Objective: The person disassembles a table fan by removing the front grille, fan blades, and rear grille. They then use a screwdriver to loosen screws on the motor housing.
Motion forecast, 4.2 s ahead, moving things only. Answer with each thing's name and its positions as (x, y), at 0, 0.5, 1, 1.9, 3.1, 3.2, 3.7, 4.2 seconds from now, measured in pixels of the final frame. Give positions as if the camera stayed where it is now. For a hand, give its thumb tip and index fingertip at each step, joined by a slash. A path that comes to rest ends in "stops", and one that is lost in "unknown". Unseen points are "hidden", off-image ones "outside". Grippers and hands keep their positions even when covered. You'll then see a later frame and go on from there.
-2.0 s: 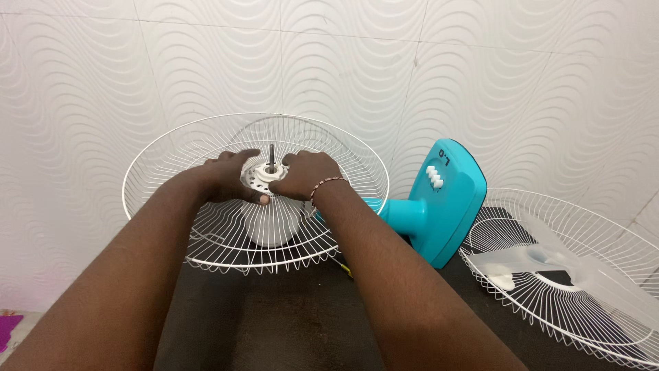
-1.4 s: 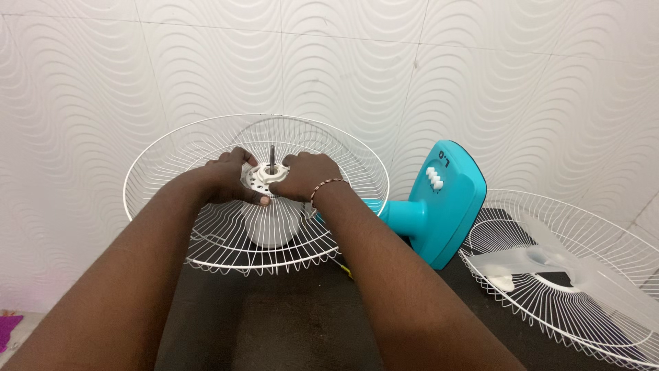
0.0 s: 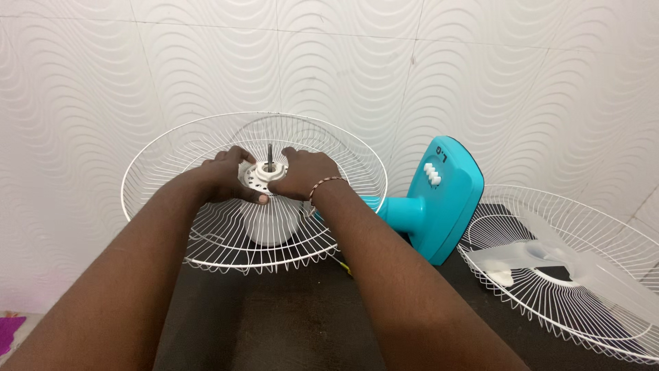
left hand: (268, 204)/(252, 161) (268, 206)/(255, 155) (266, 206)/(253, 163) (269, 205)/(249, 165) (269, 204)/(257, 165) (268, 198)/(254, 164) (264, 188)/(252, 161) (253, 186)/(249, 176)
right hand: (272, 191)/(290, 151) (273, 191)/(285, 161) (274, 190)/(292, 163) (274, 191)/(288, 166) (278, 180)/(284, 165) (277, 176)/(283, 166) (274, 168)/(277, 160) (272, 169)/(274, 163)

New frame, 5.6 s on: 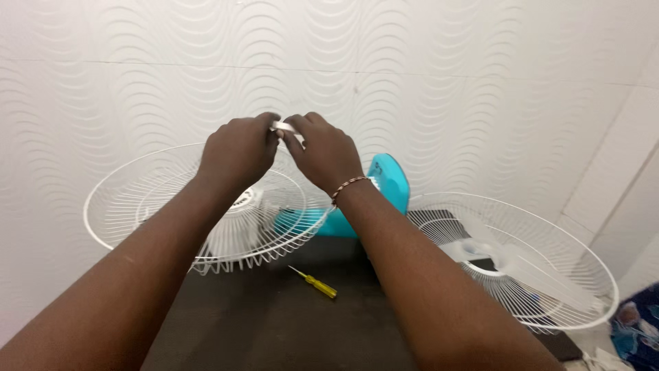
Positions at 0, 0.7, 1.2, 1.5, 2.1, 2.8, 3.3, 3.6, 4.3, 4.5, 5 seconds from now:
white plastic grille lock nut: (285, 129) (466, 192) (447, 264) (461, 280) stops
left hand: (275, 133)/(275, 120) (431, 201)/(434, 170) (413, 253)/(419, 241) (414, 268)/(422, 253) (375, 230)/(369, 226) (251, 218)/(243, 174) (233, 203)/(248, 165) (224, 199)/(243, 156) (202, 193)/(200, 172) (163, 187)/(155, 179) (124, 198)/(86, 197)
right hand: (283, 132)/(288, 127) (438, 184)/(444, 179) (434, 257)/(438, 259) (433, 234)/(442, 243) (375, 182)/(386, 203) (252, 223)/(277, 229) (223, 276)/(247, 251) (243, 286)/(246, 255) (269, 267)/(263, 251) (285, 221)/(273, 220) (322, 201)/(340, 194)

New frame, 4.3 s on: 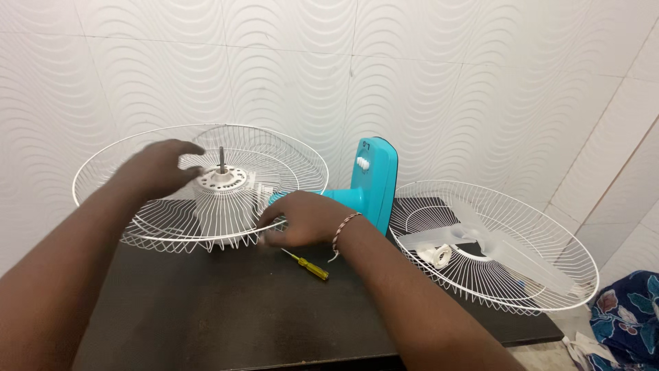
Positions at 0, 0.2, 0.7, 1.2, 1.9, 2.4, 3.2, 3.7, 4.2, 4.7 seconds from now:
white wire rear grille: (219, 181) (225, 178) (224, 182) (227, 182) (224, 179) (223, 178) (223, 134) (270, 90) (396, 99) (487, 151)
left hand: (203, 172)/(201, 153) (165, 166)/(157, 159) (127, 177)/(90, 175) (114, 174)/(106, 176) (87, 168)/(94, 177) (84, 182)/(91, 184) (58, 132)/(54, 131) (82, 92)/(81, 90) (245, 83)/(242, 85) (407, 132)/(373, 105)
right hand: (268, 240)/(263, 227) (284, 199)/(272, 198) (319, 182)/(336, 177) (329, 180)/(329, 180) (332, 168)/(326, 176) (333, 159)/(327, 168) (345, 134)/(342, 126) (403, 101)/(399, 91) (524, 135)/(506, 120) (605, 211)/(582, 196)

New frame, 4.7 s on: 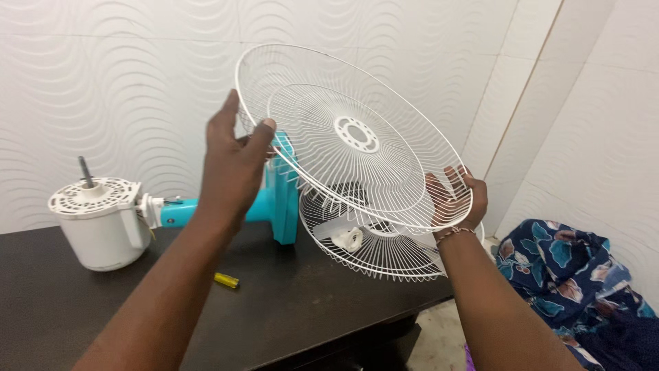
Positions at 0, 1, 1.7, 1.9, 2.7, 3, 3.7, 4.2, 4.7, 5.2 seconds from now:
white wire rear grille: (355, 134) (389, 203) (382, 208) (382, 205) (382, 204) (387, 207) stops
left hand: (267, 123)/(234, 97) (312, 213)/(314, 195) (322, 213)/(311, 194) (323, 210)/(318, 201) (332, 224)/(334, 217) (330, 226)/(331, 223) (194, 231)/(200, 223) (145, 242)/(148, 236) (157, 241)/(172, 248) (139, 230)/(151, 231)
right hand: (471, 176)/(457, 164) (493, 214)/(492, 206) (489, 216)/(485, 213) (495, 213)/(484, 214) (500, 160)/(477, 169) (436, 141)/(420, 157) (326, 156)/(328, 185) (199, 240)/(219, 250) (202, 226)/(196, 205) (203, 233)/(197, 203)

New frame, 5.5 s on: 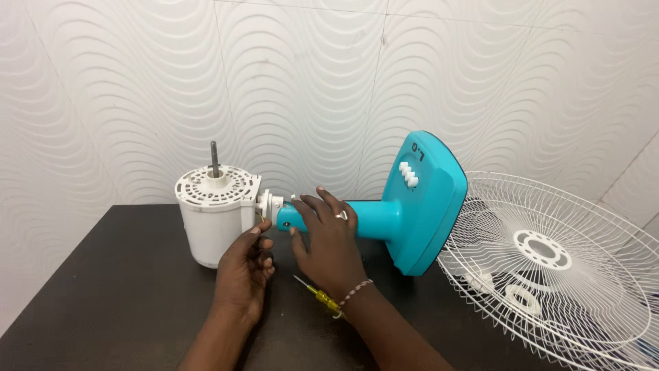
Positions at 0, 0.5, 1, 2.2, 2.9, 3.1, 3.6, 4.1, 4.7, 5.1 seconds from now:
yellow screwdriver: (322, 297) (322, 297) (322, 297) (322, 297) (322, 297) (322, 297) (322, 297) (322, 297) (319, 284) (309, 253)
left hand: (254, 229)/(270, 225) (245, 230)/(260, 231) (239, 229)/(199, 213) (231, 217)/(169, 195) (239, 233)/(193, 182) (240, 241)/(181, 176) (246, 242)/(170, 184) (248, 244)/(173, 185) (246, 239)/(163, 183) (248, 240)/(167, 183)
right hand: (295, 234)/(297, 204) (284, 224)/(288, 208) (287, 231)/(293, 208) (297, 231)/(299, 204) (293, 236)/(295, 193) (294, 234)/(294, 197) (292, 236)/(293, 200) (294, 237)/(298, 207) (313, 298)/(332, 286) (316, 250)/(314, 248)

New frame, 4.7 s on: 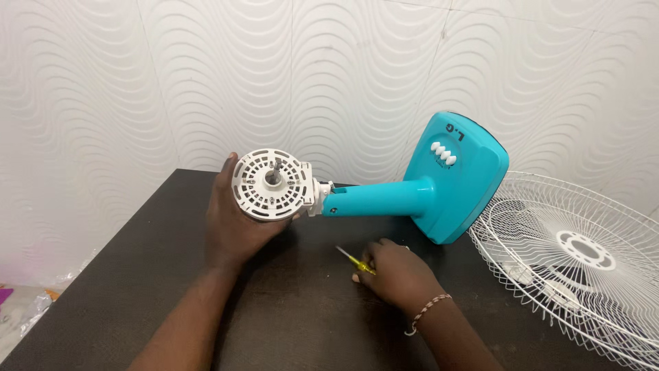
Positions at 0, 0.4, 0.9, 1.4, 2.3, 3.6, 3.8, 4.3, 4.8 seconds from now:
yellow screwdriver: (361, 265) (358, 233) (341, 197) (306, 193) (280, 175) (259, 130) (263, 126) (260, 136) (275, 186)
left hand: (296, 215)/(229, 157) (298, 217)/(233, 157) (299, 216)/(242, 158) (300, 214)/(254, 158) (295, 213)/(265, 162) (290, 190)/(255, 142) (291, 191)/(253, 145) (291, 191)/(243, 142) (291, 207)/(229, 146)
right hand: (354, 278)/(371, 270) (363, 230)/(359, 229) (344, 196)/(341, 190) (298, 194)/(305, 185) (275, 172)/(280, 139) (258, 123)/(242, 81) (253, 121)/(249, 85) (251, 123)/(242, 82) (273, 184)/(278, 161)

